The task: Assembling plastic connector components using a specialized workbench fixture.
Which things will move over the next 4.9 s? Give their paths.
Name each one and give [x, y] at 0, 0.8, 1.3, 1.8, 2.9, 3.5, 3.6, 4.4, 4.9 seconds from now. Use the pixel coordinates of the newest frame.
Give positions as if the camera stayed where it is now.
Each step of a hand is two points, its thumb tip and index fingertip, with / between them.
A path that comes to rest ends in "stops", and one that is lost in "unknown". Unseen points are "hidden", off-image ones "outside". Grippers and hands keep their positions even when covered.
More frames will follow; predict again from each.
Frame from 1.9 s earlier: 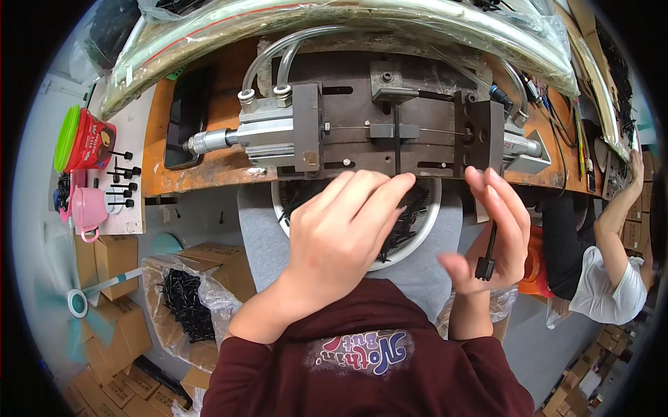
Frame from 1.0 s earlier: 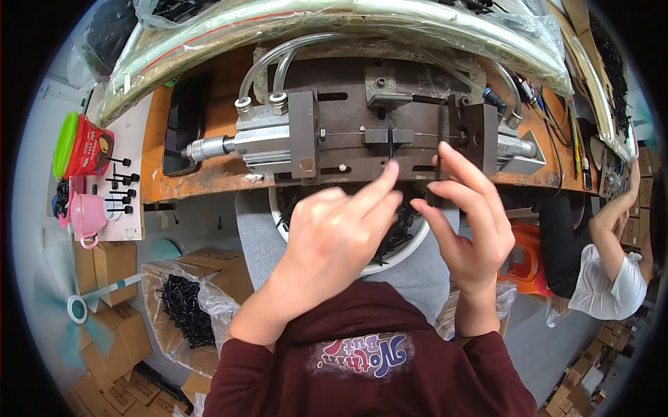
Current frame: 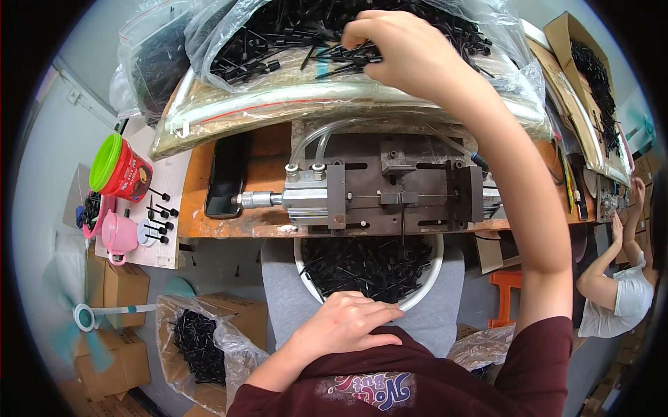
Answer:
bunch of black plastic wands: hidden [350, 43] [435, 10] [449, 17] [474, 230] [481, 221] [484, 215] [477, 212] [479, 198]
left hand: [396, 338]/[396, 314] [394, 344]/[392, 320] [397, 329]/[395, 303] [408, 305]/[411, 275] [398, 252]/[398, 234] [413, 253]/[415, 220] [417, 259]/[421, 218] [446, 296]/[455, 266] [450, 272]/[457, 248]
right hand: [377, 68]/[360, 45] [355, 40]/[348, 33] outside outside/[441, 5] [485, 185]/[474, 184] [496, 188]/[489, 177] [497, 186]/[490, 174] [489, 176]/[481, 180] [493, 153]/[489, 167]

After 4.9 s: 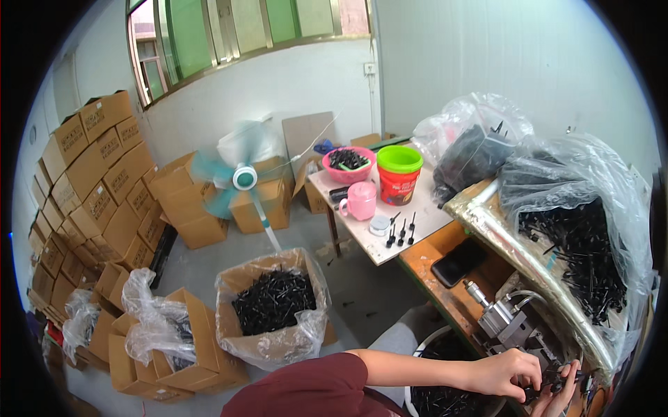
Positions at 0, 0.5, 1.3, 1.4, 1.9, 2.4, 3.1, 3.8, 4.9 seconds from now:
bunch of black plastic wands: [553, 384] [551, 385] [544, 401] [542, 402] [533, 400] [541, 398] [516, 406] [531, 401] hidden
black plastic wand with cap: hidden hidden hidden hidden hidden hidden hidden [526, 398] [524, 354]
left hand: [519, 400]/[533, 389] [511, 407]/[521, 396] [497, 382]/[507, 371] [497, 382]/[508, 372] [499, 405]/[527, 382] [497, 381]/[511, 372] [501, 406]/[521, 390] [498, 381]/[509, 371] [499, 381]/[508, 371]
right hand: [577, 363]/[571, 368] [572, 372]/[572, 366] [564, 384]/[562, 379] [562, 385]/[560, 380] [552, 384]/[551, 381] [562, 391]/[551, 385] [514, 399]/[531, 383] [527, 397]/[526, 390] [538, 401]/[514, 412]

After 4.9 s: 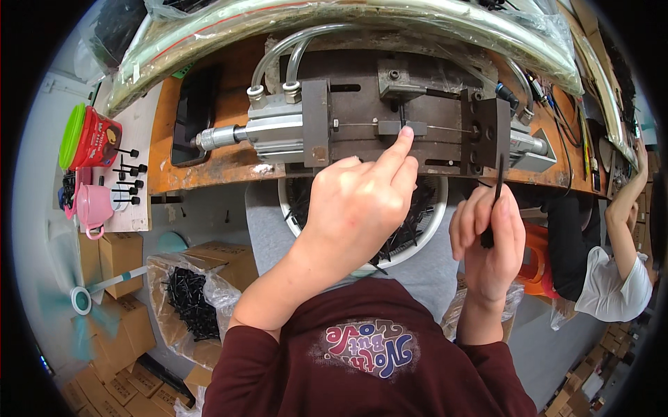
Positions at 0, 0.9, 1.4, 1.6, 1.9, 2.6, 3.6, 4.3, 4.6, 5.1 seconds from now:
black plastic wand with cap: [495, 203] [402, 126] [402, 121] [402, 121] [402, 127] hidden hidden hidden hidden hidden
bunch of black plastic wands: hidden hidden outside outside outside outside hidden [411, 192] [402, 206] [380, 209]
left hand: [404, 189]/[403, 169] [403, 197]/[405, 175] [401, 188]/[403, 171] [402, 188]/[402, 171] [408, 200]/[405, 181] [399, 290]/[404, 274] [387, 276]/[393, 259] [420, 236]/[410, 150] [412, 233]/[418, 189] [392, 200]/[408, 201]
right hand: [506, 195]/[477, 232] outside outside outside outside outside unknown

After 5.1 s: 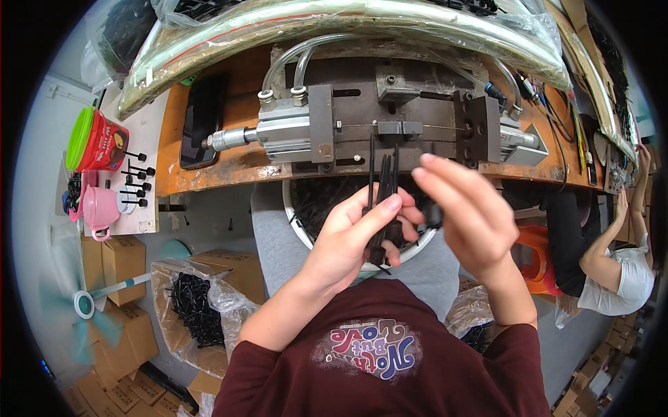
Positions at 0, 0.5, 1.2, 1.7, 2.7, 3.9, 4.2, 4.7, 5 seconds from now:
bunch of black plastic wands: [382, 203] [373, 201] [350, 200] [344, 199] [319, 201] [305, 204] [350, 210] [318, 208] [315, 210]
black plastic wand with cap: [431, 212] [406, 180] [402, 141] [401, 134] hidden hidden hidden hidden hidden
black plastic wand with cap: hidden hidden hidden hidden hidden [400, 128] [400, 148] hidden hidden
left hand: [393, 194]/[408, 196] [386, 197]/[403, 187] [356, 193]/[378, 202] [355, 195]/[375, 193] [325, 191]/[367, 208] [303, 184]/[341, 202] [352, 187]/[384, 209] [317, 186]/[352, 209] [308, 179]/[355, 167]
right hand: [437, 201]/[427, 170] [409, 239]/[399, 184] [404, 194]/[399, 169] [406, 184]/[402, 159] [411, 189]/[408, 168] [407, 198]/[405, 176] [398, 255]/[392, 236] [411, 187]/[412, 171] [390, 228]/[388, 200]

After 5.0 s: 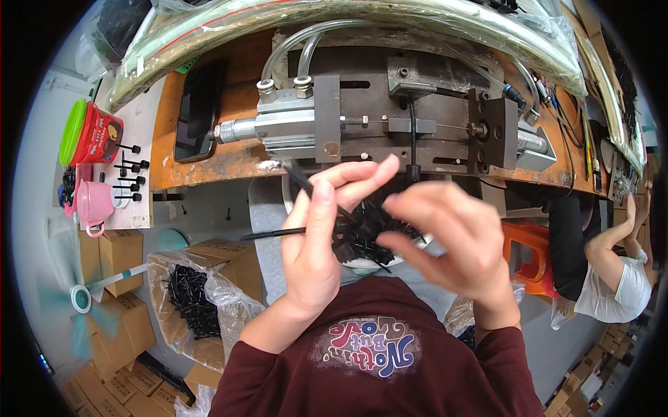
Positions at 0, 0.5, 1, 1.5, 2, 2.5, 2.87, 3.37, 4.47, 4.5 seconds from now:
bunch of black plastic wands: [318, 214] [318, 222] [317, 222] [360, 217] hidden hidden hidden hidden hidden hidden
black plastic wand with cap: hidden hidden hidden hidden [346, 229] [355, 161] [395, 126] [409, 119] hidden hidden
left hand: [312, 180]/[363, 167] [334, 193]/[365, 205] [310, 179]/[342, 195] [370, 188]/[400, 177] [403, 252]/[395, 191] [348, 225]/[344, 168] [402, 195]/[406, 172] [411, 186]/[412, 166] [383, 274]/[391, 260] [379, 276]/[389, 261]
right hand: [398, 234]/[398, 206] [414, 190]/[419, 174] [403, 213]/[411, 191] [397, 256]/[393, 236] [424, 196]/[422, 170] [427, 164]/[441, 144] outside outside outside outside

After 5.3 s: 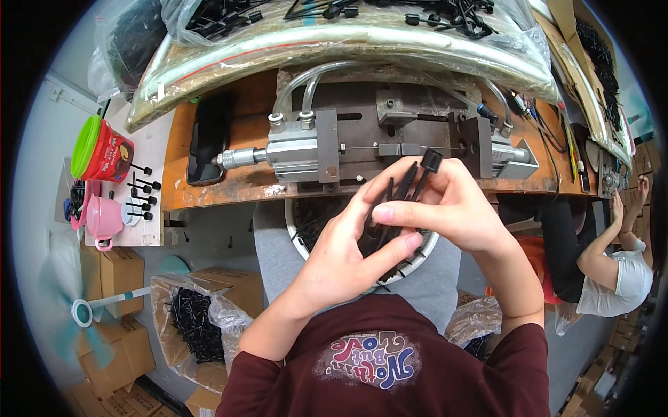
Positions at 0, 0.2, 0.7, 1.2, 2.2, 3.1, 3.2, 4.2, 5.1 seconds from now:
bunch of black plastic wands: [395, 206] [386, 215] [367, 214] [351, 218] [361, 208] [371, 213] [381, 209] [345, 218] [347, 210]
black plastic wand with cap: [423, 177] [428, 189] [474, 172] [400, 161] hidden hidden hidden hidden hidden
black plastic wand with cap: hidden hidden hidden hidden [406, 182] [399, 163] [399, 163] hidden hidden
left hand: [416, 239]/[398, 167] [407, 233]/[398, 189] [387, 220]/[392, 195] [367, 221]/[378, 196] [374, 208]/[384, 188] [389, 233]/[376, 185] [391, 240]/[386, 187] [360, 213]/[368, 190] [350, 201]/[369, 197]
right hand: [377, 206]/[369, 195] [403, 189]/[386, 178] [495, 183]/[462, 146] [406, 205]/[407, 192] [401, 232]/[408, 211] [383, 259]/[379, 240] [380, 260]/[379, 235] [411, 202]/[409, 188] [406, 218]/[412, 197]

